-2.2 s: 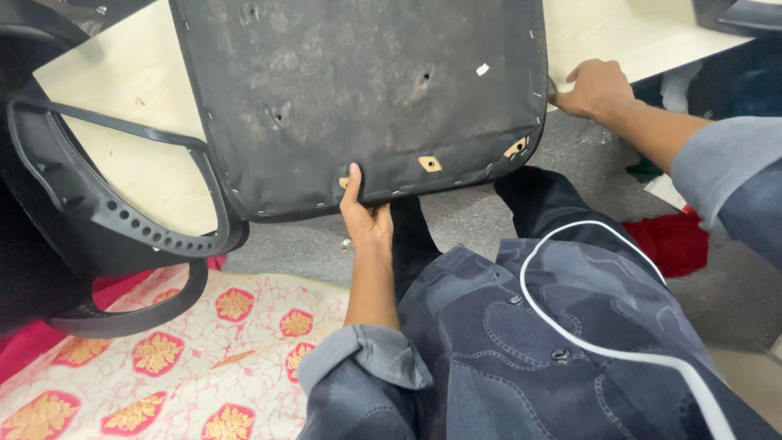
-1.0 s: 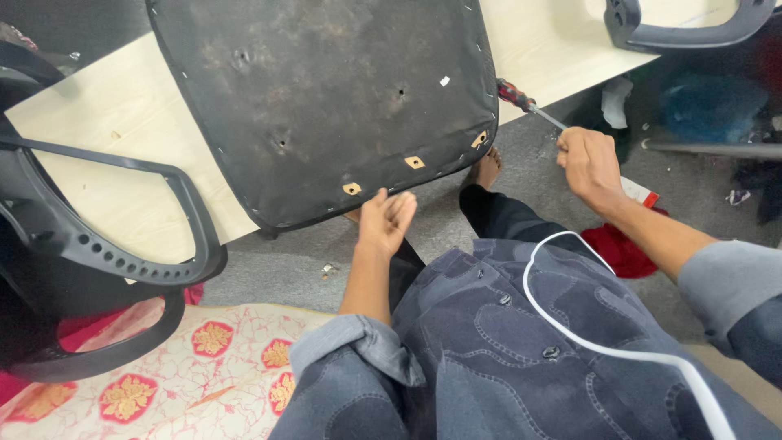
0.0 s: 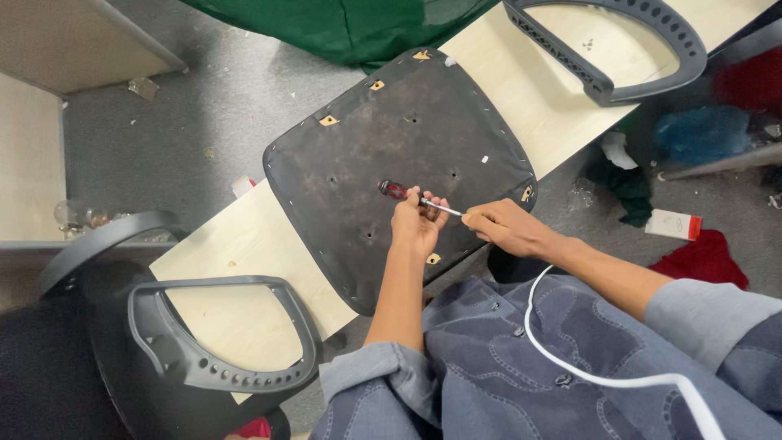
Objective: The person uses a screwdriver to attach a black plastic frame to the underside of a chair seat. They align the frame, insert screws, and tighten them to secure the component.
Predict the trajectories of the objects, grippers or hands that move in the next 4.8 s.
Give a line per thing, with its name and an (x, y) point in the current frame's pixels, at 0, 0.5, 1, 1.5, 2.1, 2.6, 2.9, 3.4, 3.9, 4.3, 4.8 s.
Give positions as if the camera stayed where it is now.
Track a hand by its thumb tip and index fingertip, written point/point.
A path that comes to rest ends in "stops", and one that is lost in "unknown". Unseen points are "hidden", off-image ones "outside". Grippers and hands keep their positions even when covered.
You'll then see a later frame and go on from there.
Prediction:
red and black screwdriver: (418, 199) (368, 267) (371, 294) (350, 270) (389, 239) (401, 256) (390, 270) (376, 293) (373, 302) (365, 296) (360, 286)
black plastic armrest frame: (222, 334) (222, 334) (222, 334) (222, 334) (222, 334) (222, 334) (222, 334) (175, 317) (179, 311) (160, 336) (145, 385)
left hand: (412, 188)/(423, 192) (359, 259)/(373, 265) (365, 281)/(375, 291) (344, 270)/(364, 272) (382, 261)/(383, 252) (329, 319)/(341, 316) (311, 343)/(322, 338) (273, 340)/(289, 346) (268, 337)/(285, 335) (244, 359)/(246, 367) (242, 386)/(229, 400)
right hand: (466, 221)/(485, 234) (487, 206)/(478, 197) (416, 206)/(405, 186) (425, 212)/(420, 193) (381, 214)/(382, 224) (376, 233)/(387, 238) (362, 253)/(374, 256) (350, 274)/(359, 280) (349, 285)/(356, 288) (340, 283)/(348, 288) (330, 272)/(342, 276)

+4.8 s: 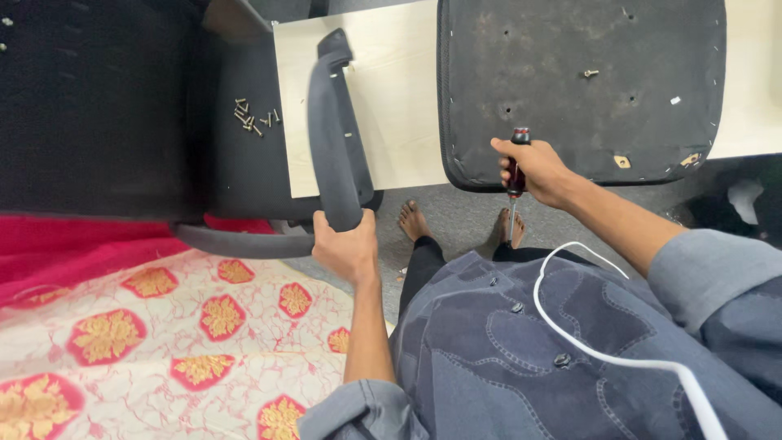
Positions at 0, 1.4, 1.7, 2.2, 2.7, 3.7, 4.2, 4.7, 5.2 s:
red and black screwdriver: (517, 175) (635, 218) (649, 235) (698, 247) (748, 240) (696, 254) (687, 249) (645, 228) (646, 224)
black plastic armrest frame: (337, 137) (557, 209) (563, 209) (628, 217) (728, 204) (675, 224) (673, 225) (659, 198) (670, 175)
left hand: (362, 209)/(342, 216) (515, 269)/(483, 211) (447, 218)/(400, 204) (480, 222)/(465, 214) (517, 246)/(509, 216) (521, 251)/(523, 233) (530, 248)/(528, 237) (509, 235)/(517, 216) (516, 205)/(496, 205)
right hand: (494, 144)/(500, 155) (612, 159)/(618, 191) (622, 169)/(632, 210) (667, 203)/(684, 223) outside/(711, 194) (653, 213)/(660, 227) (648, 206)/(660, 223) (637, 189)/(641, 201) (651, 182)/(654, 193)

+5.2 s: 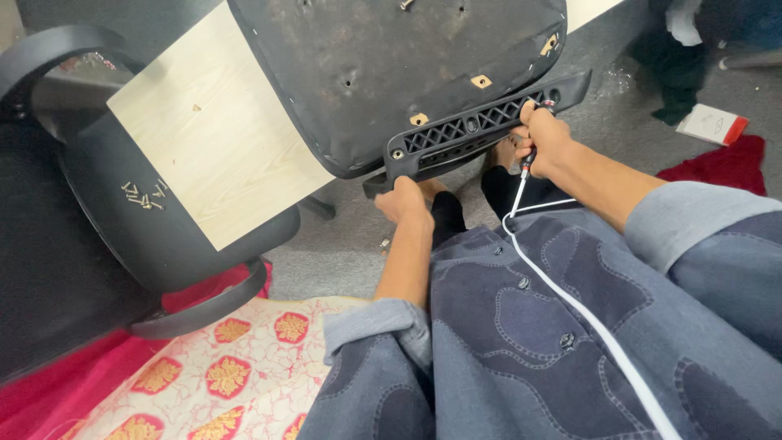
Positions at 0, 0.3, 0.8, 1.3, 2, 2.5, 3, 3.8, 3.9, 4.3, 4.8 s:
red and black screwdriver: (530, 153) (532, 161) (560, 138) (635, 84) (605, 79) (569, 89) (554, 79) (599, 82) (610, 74) (577, 86) (559, 67)
black plastic armrest frame: (477, 132) (471, 144) (445, 176) (441, 194) (440, 188) (438, 190) stops
left hand: (404, 182)/(391, 185) (447, 133)/(453, 138) (410, 177)/(419, 176) (410, 196)/(420, 192) (411, 188)/(418, 188) (409, 189)/(417, 188) stops
right hand: (521, 108)/(525, 120) (516, 115)/(524, 131) (549, 120)/(528, 144) (657, 44)/(622, 86) (609, 71)/(596, 71) (554, 95)/(550, 83) (539, 83)/(541, 74) (594, 77)/(584, 73) (604, 68)/(592, 66) (564, 89)/(556, 86) (544, 72)/(540, 70)

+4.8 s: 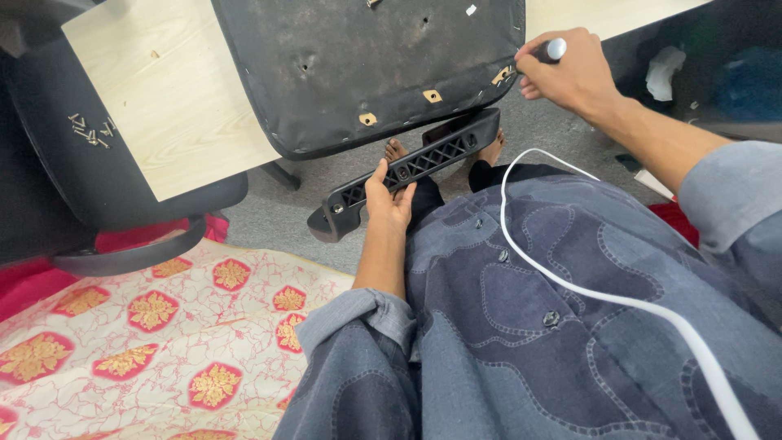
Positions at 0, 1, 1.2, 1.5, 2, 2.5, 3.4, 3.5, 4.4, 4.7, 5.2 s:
red and black screwdriver: (538, 56) (554, 83) (551, 73) (548, 73) (538, 100) (534, 30) (559, 63) (554, 65) (554, 66) (568, 86) (522, 107)
right hand: (522, 57)/(520, 58) (543, 85)/(537, 80) (536, 74)/(532, 70) (535, 74)/(529, 70) (521, 103)/(522, 92) (517, 36)/(521, 42) (548, 62)/(542, 63) (538, 66)/(534, 65) (544, 62)/(539, 63) (559, 86)/(552, 83) (512, 109)/(512, 97)

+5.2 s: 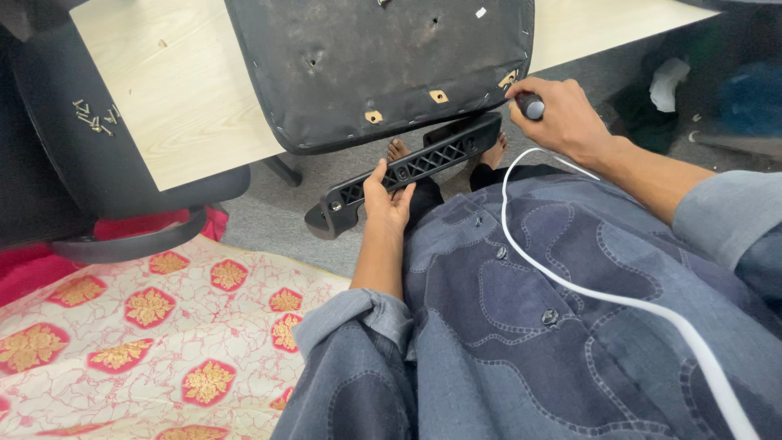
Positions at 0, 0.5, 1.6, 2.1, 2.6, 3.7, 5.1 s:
red and black screwdriver: (523, 101) (558, 46) (538, 92) (559, 112) (558, 107) (510, 45) (443, 68)
black plastic armrest frame: (409, 167) (410, 171) (416, 133) (444, 98) (455, 95) (464, 85) (465, 78)
left hand: (380, 161)/(393, 166) (382, 164)/(395, 170) (376, 139)/(393, 139) (406, 106)/(420, 111) (421, 100)/(431, 104) (381, 118)/(380, 125) (398, 116)/(403, 120)
right hand: (513, 103)/(513, 92) (551, 45)/(547, 47) (516, 101)/(533, 86) (528, 78)/(538, 96) (531, 66)/(537, 86) (542, 12)/(511, 31) (439, 60)/(462, 53)

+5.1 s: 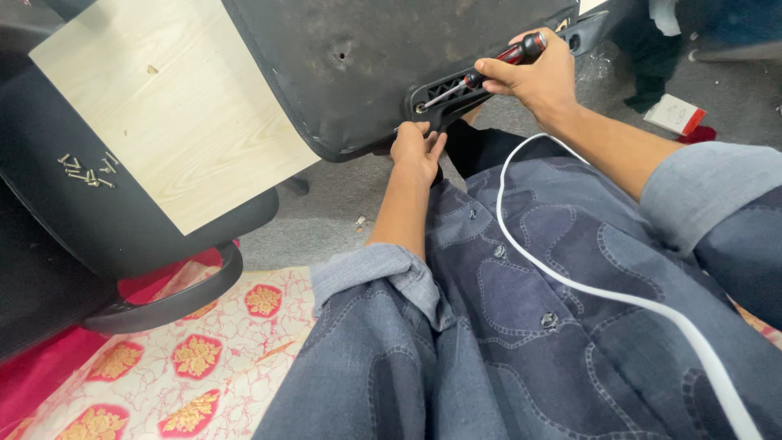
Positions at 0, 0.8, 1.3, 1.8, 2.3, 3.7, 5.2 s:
red and black screwdriver: (486, 72) (464, 113) (468, 121) (474, 113) (472, 117) (485, 125) (501, 77)
black plastic armrest frame: (495, 73) (493, 94) (506, 98) (508, 96) (507, 100) (511, 100) (491, 109)
left hand: (423, 124)/(425, 126) (423, 146)/(395, 131) (426, 146)/(423, 138) (432, 147)/(418, 132) (432, 151)/(422, 134) (437, 151)/(400, 128) (436, 149)/(393, 137)
right hand: (483, 64)/(506, 51) (469, 121)/(475, 104) (468, 128)/(481, 116) (472, 124)/(484, 107) (469, 121)/(483, 106) (483, 130)/(497, 125) (529, 119)/(528, 75)

